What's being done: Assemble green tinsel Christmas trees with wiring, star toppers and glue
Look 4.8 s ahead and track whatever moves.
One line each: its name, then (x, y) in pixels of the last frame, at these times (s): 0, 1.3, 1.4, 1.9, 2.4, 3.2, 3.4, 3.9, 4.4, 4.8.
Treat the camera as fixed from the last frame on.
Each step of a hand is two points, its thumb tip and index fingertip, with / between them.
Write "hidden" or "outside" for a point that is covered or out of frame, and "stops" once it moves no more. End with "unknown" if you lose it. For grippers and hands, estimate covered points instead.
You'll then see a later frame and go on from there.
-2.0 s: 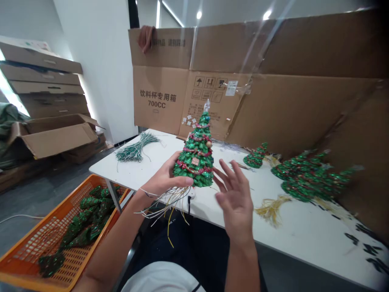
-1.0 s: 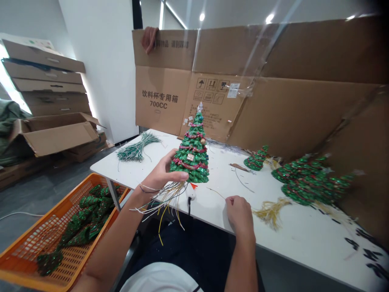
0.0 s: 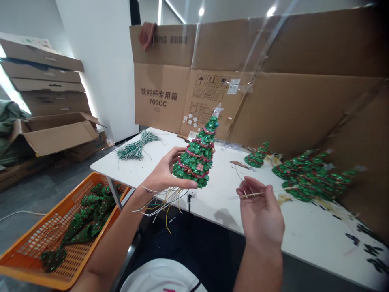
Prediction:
thin yellow and white wire: (258, 194) (263, 206) (263, 207) (261, 206) (262, 206) (253, 230) (251, 233) (247, 236) (249, 237) (259, 223)
right hand: (271, 182)/(249, 179) (252, 196)/(232, 195) (252, 197)/(232, 197) (250, 195)/(231, 196) (249, 194)/(232, 194) (225, 209)/(216, 204) (221, 212)/(212, 207) (216, 213)/(207, 209) (217, 215)/(208, 209) (227, 201)/(215, 197)

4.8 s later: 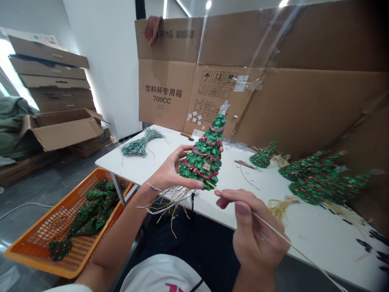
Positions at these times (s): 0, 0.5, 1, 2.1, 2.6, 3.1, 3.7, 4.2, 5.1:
green Christmas tree with red garland and star: (206, 156) (211, 162) (210, 161) (192, 150) (192, 148) (195, 149) (188, 144) (188, 144) (204, 158)
thin yellow and white wire: (269, 225) (278, 220) (278, 213) (233, 159) (234, 151) (220, 141) (188, 171) (192, 197) (200, 211)
left hand: (203, 189)/(199, 149) (209, 192)/(204, 154) (211, 183)/(202, 157) (195, 154)/(192, 154) (194, 152)/(190, 153) (199, 155)/(193, 154) (189, 148)/(186, 148) (191, 150)/(186, 146) (203, 165)/(197, 159)
right hand: (234, 201)/(222, 197) (236, 188)/(230, 185) (235, 183)/(229, 182) (204, 156)/(203, 154) (195, 169)/(193, 169) (193, 171)/(192, 177) (188, 193)/(192, 202) (193, 209)/(195, 219) (241, 178)/(238, 180)

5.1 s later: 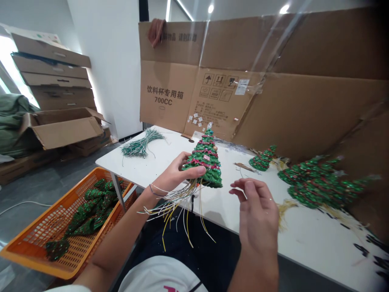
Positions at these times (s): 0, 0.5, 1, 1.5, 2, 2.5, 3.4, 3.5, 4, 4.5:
green Christmas tree with red garland and star: (205, 160) (220, 170) (237, 173) (238, 177) (246, 176) (240, 172) stops
left hand: (206, 168)/(199, 161) (223, 189)/(212, 169) (203, 169)/(199, 162) (213, 179)/(218, 176) (188, 159)/(188, 162) (224, 188)/(225, 189) (224, 189)/(222, 190) (224, 190)/(222, 190) (223, 189)/(223, 193) (219, 186)/(220, 188)
right hand: (242, 181)/(239, 182) (235, 178)/(225, 166) (255, 181)/(243, 167) (257, 182)/(243, 167) (261, 182)/(248, 169) (246, 181)/(244, 169) (241, 182)/(240, 170) (241, 183)/(240, 170) (240, 184)/(232, 175) (242, 184)/(240, 170)

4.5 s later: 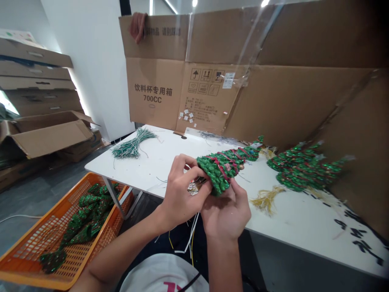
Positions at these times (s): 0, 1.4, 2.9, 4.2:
green Christmas tree with red garland and star: (225, 165) (165, 132) (178, 140) (175, 140)
white hot glue gun with red trigger: hidden (186, 177) (216, 173) (216, 178)
left hand: (208, 179)/(209, 182) (146, 134)/(150, 137) (181, 157)/(168, 159) (182, 164)/(168, 161)
right hand: (230, 175)/(228, 162) (182, 183)/(187, 173) (209, 182)/(200, 177) (205, 184)/(199, 184)

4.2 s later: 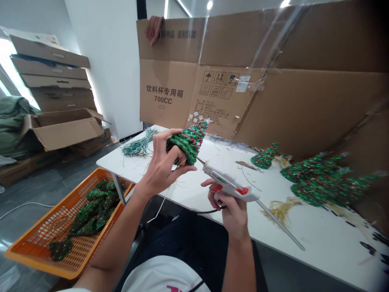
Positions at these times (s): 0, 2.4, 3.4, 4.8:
green Christmas tree with red garland and star: (189, 143) hidden (238, 179) (233, 180)
white hot glue gun with red trigger: (229, 185) (197, 182) hidden hidden
right hand: (216, 189)/(210, 189) (221, 174)/(216, 171) (242, 192)/(237, 172) (243, 191)/(235, 173)

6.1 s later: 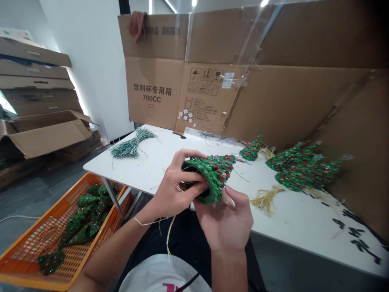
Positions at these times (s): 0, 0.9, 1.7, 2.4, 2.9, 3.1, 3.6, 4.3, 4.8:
green Christmas tree with red garland and star: (213, 173) (211, 173) (212, 173) (213, 174) (212, 174) (213, 174) (215, 174) (225, 173) (236, 175)
right hand: (226, 182)/(217, 169) (223, 175)/(211, 167) (223, 176)/(212, 170) (223, 180)/(215, 170) (220, 182)/(215, 167) (220, 180)/(214, 165) (223, 184)/(218, 167) (218, 190)/(231, 165) (215, 194)/(249, 167)

